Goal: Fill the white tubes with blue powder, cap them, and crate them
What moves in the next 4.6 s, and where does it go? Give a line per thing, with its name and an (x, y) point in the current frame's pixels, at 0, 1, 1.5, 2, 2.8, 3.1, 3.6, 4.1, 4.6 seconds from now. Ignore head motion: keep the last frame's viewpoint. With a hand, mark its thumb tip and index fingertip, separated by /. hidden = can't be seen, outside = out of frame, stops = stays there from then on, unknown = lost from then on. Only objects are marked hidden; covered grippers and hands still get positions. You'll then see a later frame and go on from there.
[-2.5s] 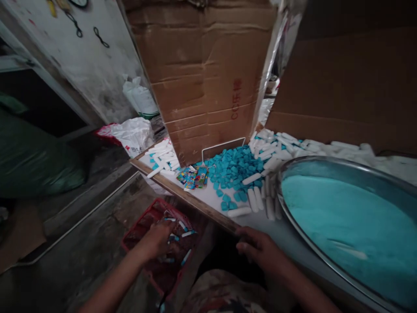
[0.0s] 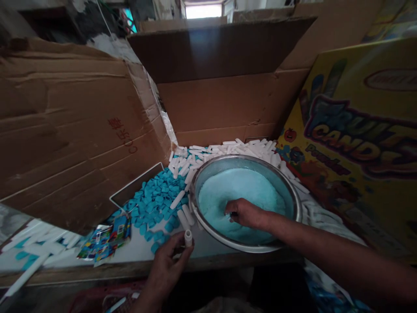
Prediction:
white plastic tube: (188, 238) (200, 226) (234, 210) stops
small white scoop: (228, 214) (241, 206) (254, 200) (246, 203) (242, 202) stops
left hand: (193, 245)/(192, 236) (207, 232)/(206, 224) (235, 215)/(238, 210) (235, 220)/(238, 213) stops
right hand: (231, 219)/(225, 220) (242, 210)/(238, 213) (260, 200)/(253, 201) (254, 197)/(244, 201) (251, 196)/(242, 204) (252, 195)/(243, 203) (253, 198)/(242, 205) stops

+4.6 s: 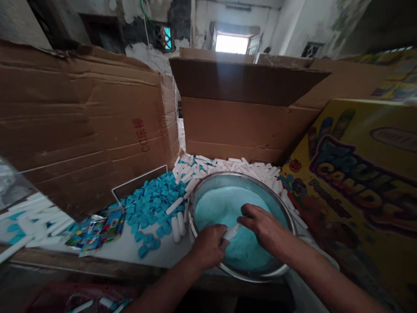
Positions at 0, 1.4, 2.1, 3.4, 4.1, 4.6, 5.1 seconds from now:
white plastic tube: (230, 233) (139, 228) (136, 244) (160, 284) (165, 286) (154, 299) outside
small white scoop: (238, 225) (241, 236) stops
blue plastic cap: hidden hidden hidden (166, 282) (169, 284) (160, 294) (152, 305)
left hand: (227, 242)/(229, 234) (145, 231)/(145, 222) (139, 250)/(143, 235) (160, 297)/(162, 287) (156, 303)/(166, 292) unknown
right hand: (249, 222)/(239, 227) (177, 253)/(166, 253) (158, 239)/(152, 239) (166, 282)/(174, 280) (158, 296)/(170, 290) unknown

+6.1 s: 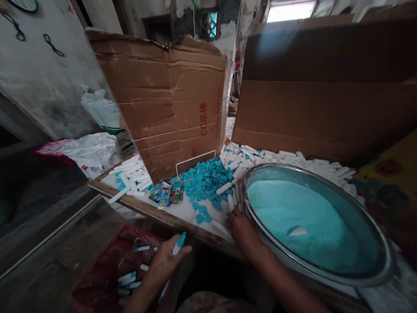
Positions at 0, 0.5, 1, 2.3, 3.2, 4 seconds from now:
white plastic tube: (177, 248) (189, 232) (198, 239) (204, 233) (183, 234) (194, 229)
blue plastic cap: (182, 239) (192, 224) (201, 232) (207, 225) (186, 226) (197, 221)
blue plastic cap: hidden (216, 216) (216, 238) (225, 214) hidden hidden
blue plastic cap: hidden hidden hidden (217, 230) hidden (208, 224)
left hand: (191, 244)/(185, 252) (199, 231)/(200, 225) (212, 244)/(210, 243) (218, 234)/(219, 232) (195, 230)/(194, 230) (208, 228)/(208, 229)
right hand: (231, 221)/(226, 221) (219, 220)/(217, 221) (219, 242)/(215, 243) (221, 239)/(218, 237) (217, 208)/(214, 209) (213, 230)/(209, 228)

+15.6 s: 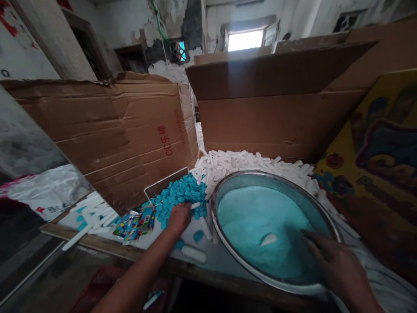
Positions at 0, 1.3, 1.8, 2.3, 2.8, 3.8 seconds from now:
small white scoop: (268, 239) (268, 241) (268, 249) (255, 240) (244, 232) (245, 240)
white plastic tube: (194, 206) (215, 300) (204, 279) (201, 276) stops
left hand: (189, 212)/(193, 209) (216, 288)/(218, 281) (206, 277)/(210, 272) (203, 277)/(207, 265) (204, 277)/(206, 266) (203, 274)/(205, 262)
right hand: (308, 240)/(302, 234) (280, 236)/(273, 237) (280, 248)/(275, 252) (258, 238)/(258, 247) (250, 240)/(244, 238) (253, 245)/(245, 244)

